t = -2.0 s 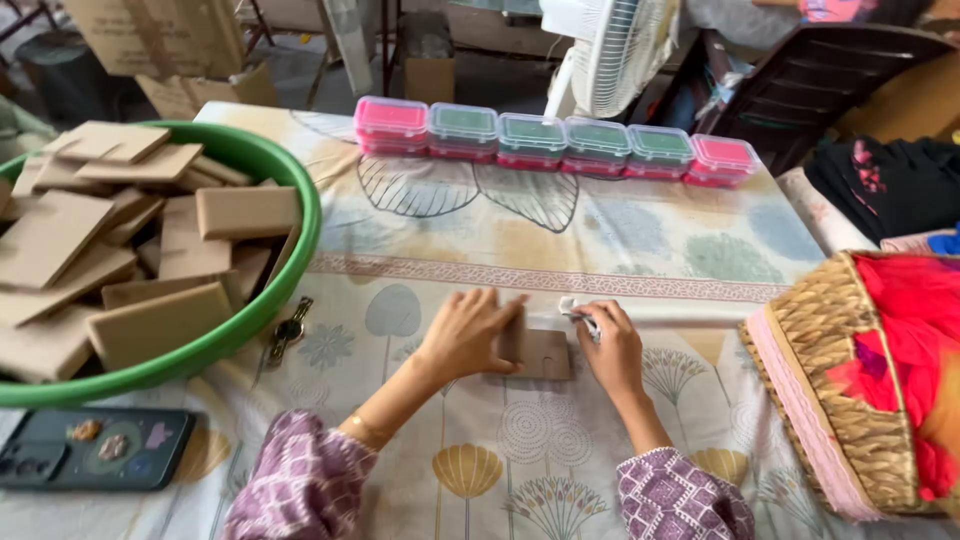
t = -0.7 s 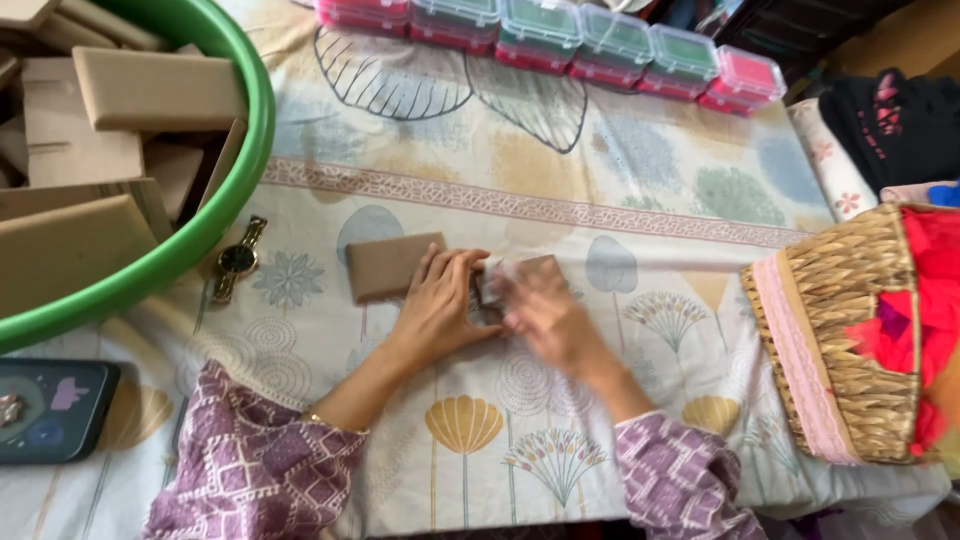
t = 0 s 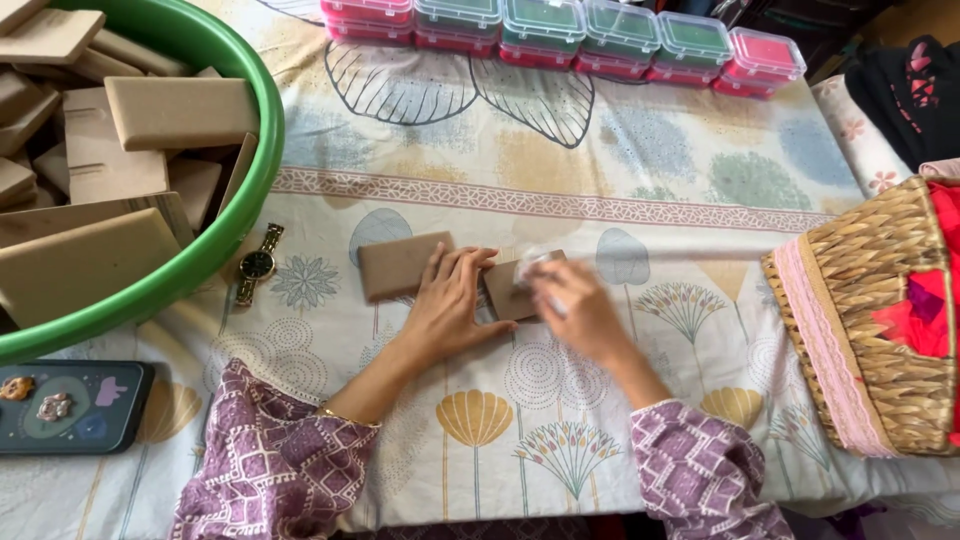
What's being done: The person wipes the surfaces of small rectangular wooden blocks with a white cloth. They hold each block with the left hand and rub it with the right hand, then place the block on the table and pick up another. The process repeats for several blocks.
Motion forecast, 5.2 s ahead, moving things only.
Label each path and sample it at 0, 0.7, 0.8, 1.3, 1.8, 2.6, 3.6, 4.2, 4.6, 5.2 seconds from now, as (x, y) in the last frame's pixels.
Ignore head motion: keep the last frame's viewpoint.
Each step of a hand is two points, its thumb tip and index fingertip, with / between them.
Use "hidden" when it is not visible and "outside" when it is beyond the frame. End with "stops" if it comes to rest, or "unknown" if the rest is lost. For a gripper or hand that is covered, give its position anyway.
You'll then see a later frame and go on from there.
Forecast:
small white cloth: (530, 268) (504, 281) (526, 268) (506, 287) (514, 275) (557, 295) (537, 260) (502, 299) (515, 281) (500, 286)
left hand: (515, 334)/(488, 250) (513, 333)/(487, 252) (514, 334)/(489, 253) (511, 332)/(490, 256) (514, 333)/(491, 259) (503, 289)/(502, 274) (512, 328)/(496, 258) (518, 333)/(501, 258) (512, 331)/(498, 255) (515, 339)/(490, 259)
right hand: (540, 290)/(531, 276) (517, 313)/(499, 292) (540, 294)/(517, 277) (517, 315)/(501, 297) (520, 313)/(510, 282) (539, 297)/(546, 283) (548, 291)/(535, 276) (519, 319)/(512, 309) (532, 302)/(526, 286) (517, 316)/(510, 295)

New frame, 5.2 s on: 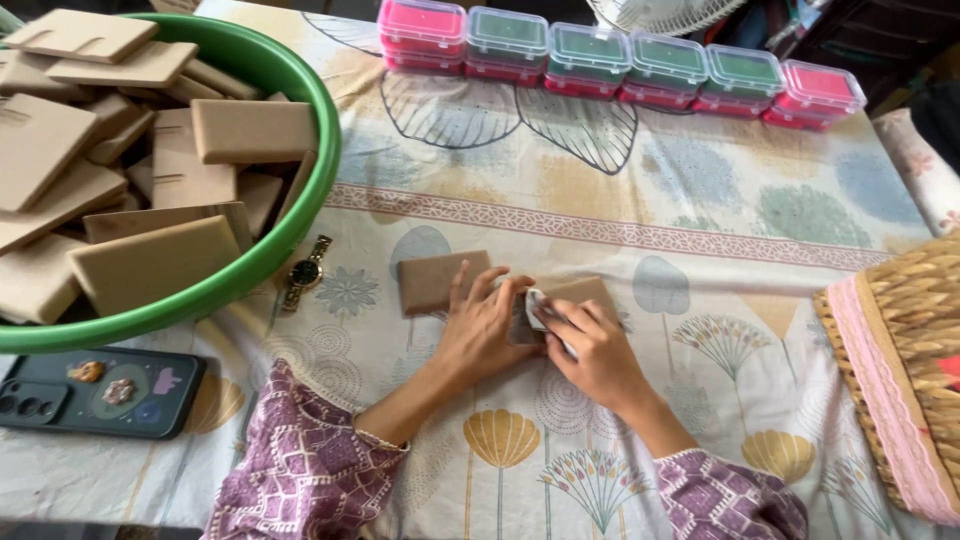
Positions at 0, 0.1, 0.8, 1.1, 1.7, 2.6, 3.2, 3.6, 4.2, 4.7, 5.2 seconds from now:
small white cloth: (535, 309) (548, 298) (602, 283) (561, 294) (585, 281) (544, 305) (612, 263) (568, 286) (592, 272) (635, 257) (590, 286)
rectangular wooden block with round notch: (570, 309) (565, 308) (566, 306) (564, 309) (564, 308) (573, 305) (574, 293) (574, 294) (571, 295) (587, 294) (570, 314)
left hand: (548, 364)/(526, 281) (551, 362)/(529, 280) (554, 357)/(527, 274) (551, 362)/(529, 275) (551, 353)/(528, 273) (548, 357)/(527, 276) (540, 335)/(543, 290) (536, 325)/(538, 279) (541, 325)/(539, 280) (533, 316)/(547, 292) (559, 367)/(546, 299)
right hand: (551, 339)/(545, 318) (561, 333)/(553, 309) (602, 307)/(598, 292) (577, 324)/(563, 304) (593, 310)/(581, 287) (556, 334)/(541, 315) (612, 294)/(610, 260) (581, 312)/(562, 291) (602, 301)/(585, 278) (642, 281)/(639, 253) (602, 306)/(592, 288)

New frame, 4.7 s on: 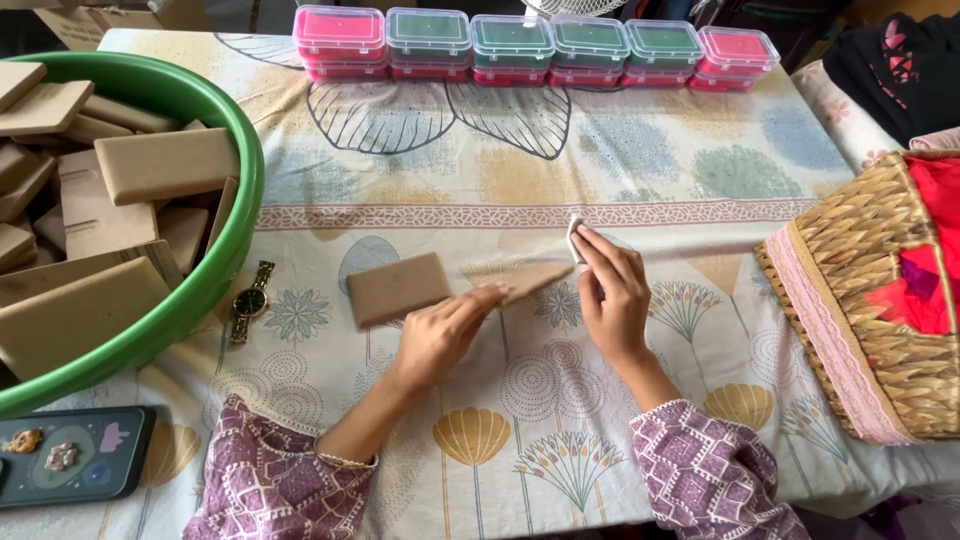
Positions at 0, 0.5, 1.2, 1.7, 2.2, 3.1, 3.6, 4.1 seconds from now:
small white cloth: (576, 240) (539, 274) (507, 308) (529, 307) (530, 280) (512, 290) (512, 291) (527, 276)
rectangular wooden block with round notch: (535, 282) (522, 303) (528, 298) (523, 299) stops
left hand: (486, 310)/(496, 284) (516, 358)/(496, 292) (507, 358)/(492, 279) (513, 356)/(486, 281) stops
right hand: (586, 262)/(578, 235) (553, 292)/(541, 275) (523, 331)/(515, 323) (539, 317)/(542, 324) (537, 308)/(528, 297) (527, 315)/(516, 305) (525, 317)/(514, 309) (540, 305)/(523, 285)

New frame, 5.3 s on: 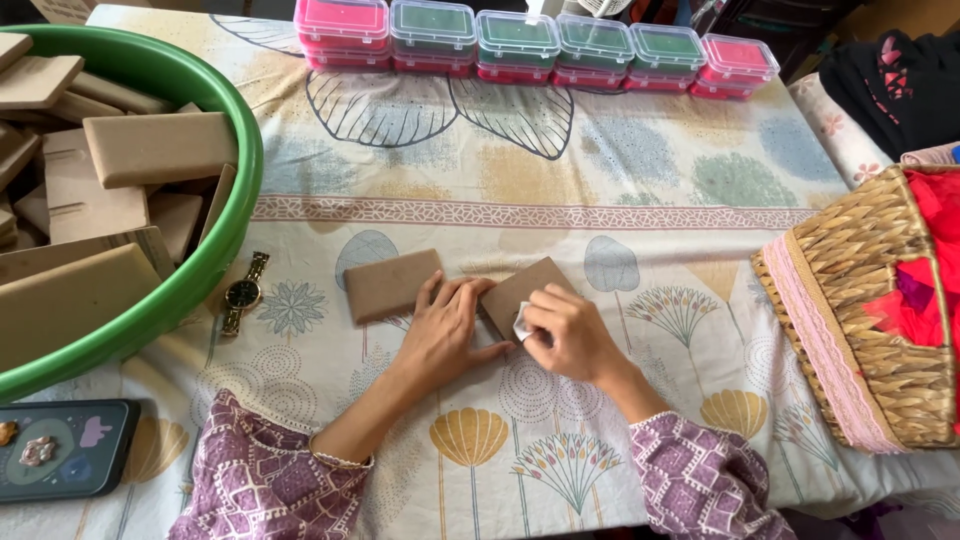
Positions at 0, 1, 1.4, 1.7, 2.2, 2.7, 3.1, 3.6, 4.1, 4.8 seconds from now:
small white cloth: (523, 321) (494, 304) (504, 301) (550, 271) (541, 274) (539, 261) (524, 303) (503, 307) (520, 295) (531, 311)
right hand: (532, 318)/(536, 328) (512, 326)/(498, 316) (524, 316)/(511, 305) (558, 286)/(547, 276) (548, 295)/(541, 288) (551, 288)/(535, 271) (538, 320)/(528, 316) (523, 325)/(507, 313) (541, 310)/(531, 300) (538, 322)/(542, 326)

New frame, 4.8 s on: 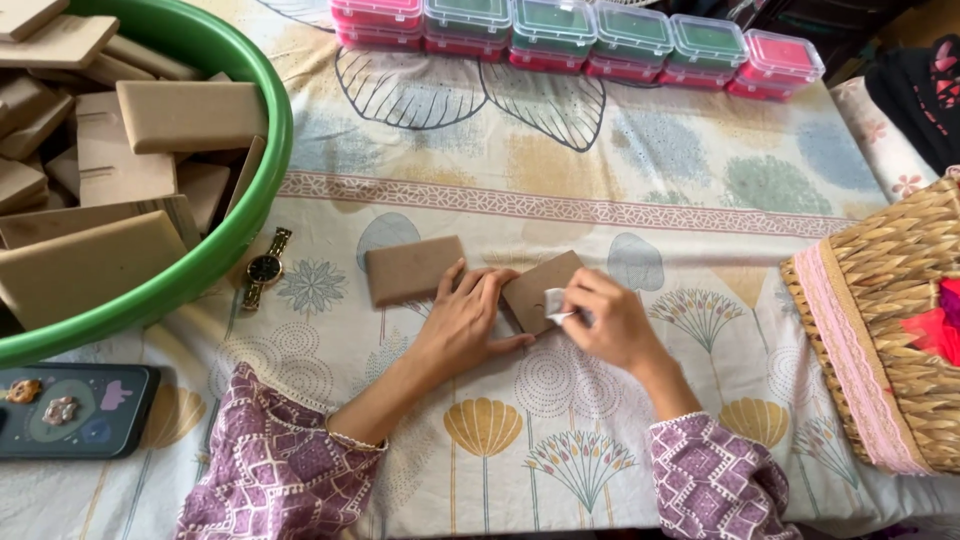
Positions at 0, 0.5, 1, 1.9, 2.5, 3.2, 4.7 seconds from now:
small white cloth: (557, 305) (576, 294) (569, 267) (586, 246) (533, 302) (576, 257) (563, 278)
rectangular wooden block with round notch: (545, 293) (549, 290) (548, 296) (547, 283) (551, 289) (552, 294) (549, 312)
left hand: (529, 346)/(506, 272) (532, 343)/(508, 268) (535, 343)/(512, 269) (521, 310)/(520, 282) (534, 335)/(515, 273) (535, 340)/(519, 272) (542, 359)/(527, 301)
right hand: (562, 316)/(566, 321) (585, 298)/(586, 306) (582, 285)/(572, 271) (604, 270)/(604, 253) (551, 320)/(541, 311) (585, 283)/(573, 264) (573, 304)/(561, 302)

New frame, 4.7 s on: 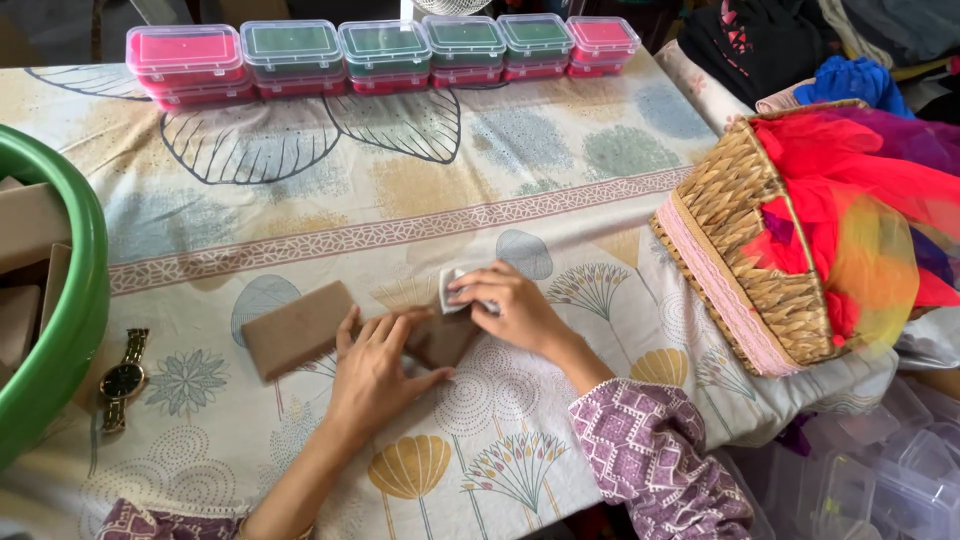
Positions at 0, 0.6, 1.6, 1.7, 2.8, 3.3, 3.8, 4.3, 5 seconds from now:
small white cloth: (453, 289) (457, 273) (431, 307) (448, 282) (439, 272) (425, 324) (457, 281) (490, 237) (420, 318)
rectangular wooden block with round notch: (447, 327) (448, 323) (444, 319) (443, 325) (437, 312) (440, 301) (431, 318) (436, 311) (446, 307)
left hand: (452, 376)/(424, 322) (454, 384)/(417, 298) (455, 379)/(409, 301) (453, 377)/(410, 302) (433, 360)/(422, 298) (437, 362)/(399, 286) (417, 332)/(377, 283) (441, 360)/(447, 334) (434, 369)/(402, 295)
right hand: (469, 312)/(457, 313) (469, 300)/(453, 287) (449, 334)/(435, 328) (460, 313)/(441, 303) (458, 301)/(437, 279) (450, 340)/(438, 337) (475, 299)/(464, 296) (504, 265)/(498, 248) (438, 341)/(412, 326)

